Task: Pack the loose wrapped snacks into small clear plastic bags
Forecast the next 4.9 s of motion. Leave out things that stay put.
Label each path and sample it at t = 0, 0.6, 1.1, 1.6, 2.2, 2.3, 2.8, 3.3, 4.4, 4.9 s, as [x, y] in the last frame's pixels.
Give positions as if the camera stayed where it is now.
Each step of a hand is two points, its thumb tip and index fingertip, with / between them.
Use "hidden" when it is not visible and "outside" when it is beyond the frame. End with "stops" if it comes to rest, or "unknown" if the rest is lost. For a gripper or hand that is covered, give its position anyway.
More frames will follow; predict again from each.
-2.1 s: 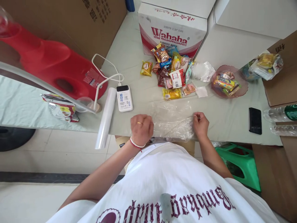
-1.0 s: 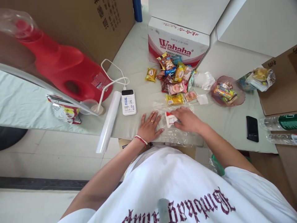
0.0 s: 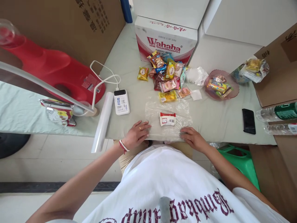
clear plastic bag: [168, 121] [166, 116] [169, 118] [173, 118] [163, 114] [163, 114] [168, 113] hidden hidden hidden
red and white snack packet: [168, 119] [168, 119] [164, 117] [168, 115] [163, 113] [162, 114] [168, 113] hidden hidden hidden
clear plastic bag: [196, 95] [196, 95] [196, 95] [196, 95] [196, 95] [196, 95] [196, 95] [196, 95] [179, 117] [177, 125]
left hand: [147, 135]/[150, 135] [153, 110]/[147, 102] [150, 110]/[150, 111] [166, 119]/[168, 121] [164, 121]/[167, 118] [163, 122]/[166, 119] [146, 125]/[148, 124] [146, 126]/[148, 125] [179, 120]/[175, 123] [157, 131]/[155, 130]
right hand: [184, 139]/[180, 139] [169, 103]/[170, 93] [166, 122]/[163, 122] [168, 128]/[163, 125] [165, 112]/[163, 114] [163, 113]/[162, 114] [171, 117]/[170, 113] [238, 74]/[233, 78] [181, 123]/[182, 123] [185, 118]/[187, 119]

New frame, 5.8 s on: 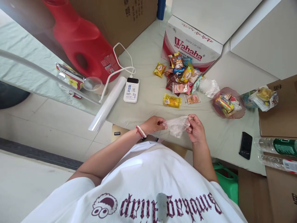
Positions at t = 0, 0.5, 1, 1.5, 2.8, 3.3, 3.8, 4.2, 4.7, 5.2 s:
clear plastic bag: [177, 126] [176, 117] [171, 124] [170, 122] [167, 122] [170, 122] stops
long yellow snack packet: [172, 101] [172, 101] [172, 101] [172, 101] [172, 101] [172, 101] [194, 98] [191, 134] [180, 120] [170, 120]
left hand: [169, 127]/[166, 125] [170, 119]/[164, 120] [161, 113]/[157, 114] [162, 123]/[161, 118] [161, 122]/[163, 114] [156, 135]/[160, 116] [156, 136]/[157, 113] [157, 129]/[158, 112] [153, 125]/[156, 105] [146, 136]/[150, 133]
right hand: [188, 118]/[190, 119] [181, 121]/[180, 121] [179, 123]/[178, 125] [179, 126]/[180, 123] [180, 120]/[180, 119] [181, 104]/[180, 97] [191, 102]/[191, 98] [191, 136]/[190, 135] [183, 122]/[180, 119] [179, 147]/[177, 135]

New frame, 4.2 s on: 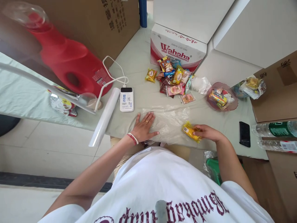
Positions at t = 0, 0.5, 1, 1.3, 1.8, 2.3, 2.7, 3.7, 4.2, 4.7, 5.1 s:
long yellow snack packet: [191, 132] [178, 121] [169, 123] stops
small orange snack packet: [187, 98] [187, 98] [187, 98] [187, 98] [188, 98] [191, 102] [193, 105] [197, 111] stops
white snack packet: [185, 76] [185, 76] [185, 76] [185, 76] [185, 76] [185, 76] [185, 76] [184, 112] [184, 136] [170, 122] [170, 122]
left hand: [158, 133]/[156, 116] [153, 130]/[153, 110] [148, 142]/[152, 138] [149, 126]/[148, 130] [148, 120]/[149, 114] [158, 131]/[158, 118] [152, 124]/[155, 124] [156, 141]/[155, 120] [152, 146]/[152, 122] [145, 140]/[156, 132] [148, 138]/[152, 135]
right hand: [191, 134]/[190, 134] [181, 122]/[178, 120] [181, 147]/[178, 136] [185, 135]/[181, 135] [192, 106]/[187, 100] unknown

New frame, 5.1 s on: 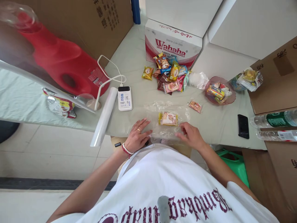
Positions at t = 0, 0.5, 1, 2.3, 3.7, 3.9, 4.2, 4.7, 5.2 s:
clear plastic bag: [166, 121] [166, 116] [163, 115] [167, 116] [168, 123] [167, 122] [165, 123] [172, 120] [175, 121]
long yellow snack packet: [166, 119] [166, 119] [166, 119] [166, 119] [159, 123] [159, 122] [162, 122] [167, 119] [173, 120]
white snack packet: [169, 118] [169, 118] [169, 118] [169, 118] [161, 124] [163, 125] [164, 125] [169, 123] [174, 121]
left hand: [148, 135]/[153, 132] [149, 118]/[148, 122] [137, 116]/[134, 113] [168, 118]/[168, 118] [155, 119]/[159, 118] [153, 131]/[156, 132] [151, 127]/[147, 122] [164, 120]/[166, 122] [167, 121]/[168, 121]
right hand: [174, 134]/[177, 128] [183, 123]/[182, 124] [178, 114]/[174, 112] [166, 110]/[165, 112] [164, 122]/[160, 121] [166, 125]/[160, 123] [167, 131]/[160, 126] [168, 131]/[162, 126] [181, 119]/[182, 118]

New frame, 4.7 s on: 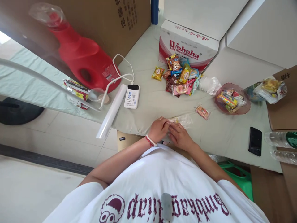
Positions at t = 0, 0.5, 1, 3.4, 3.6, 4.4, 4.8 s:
clear plastic bag: [176, 123] [179, 124] [167, 125] hidden hidden hidden hidden
long yellow snack packet: [171, 123] [178, 124] [166, 126] hidden hidden hidden hidden
left hand: [167, 123]/[170, 125] [171, 124]/[171, 124] [167, 126]/[169, 117] [149, 129]/[144, 126] [148, 130]/[143, 127] [138, 139]/[135, 138] [132, 144]/[129, 143]
right hand: [170, 134]/[165, 128] [185, 123]/[187, 123] [170, 120]/[172, 122] unknown

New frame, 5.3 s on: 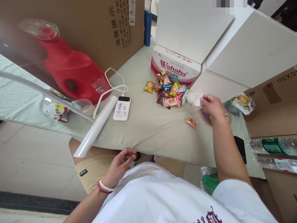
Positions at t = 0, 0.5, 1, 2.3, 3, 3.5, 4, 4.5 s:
clear plastic bag: [196, 99] [168, 140] [161, 138] [153, 140] [165, 137] [165, 136] [159, 141] [164, 146]
left hand: [138, 156]/[136, 154] [168, 134]/[165, 137] [162, 138]/[160, 140] [148, 143]/[148, 139] [149, 143]/[148, 141] [144, 135]/[141, 139] [146, 137]/[144, 140] [151, 155]/[151, 157]
right hand: [200, 99]/[199, 99] [172, 137]/[172, 138] [161, 144]/[162, 141] [163, 140]/[165, 139] [150, 139]/[150, 138] [159, 137]/[157, 136] [160, 147]/[157, 147] [162, 144]/[162, 141]

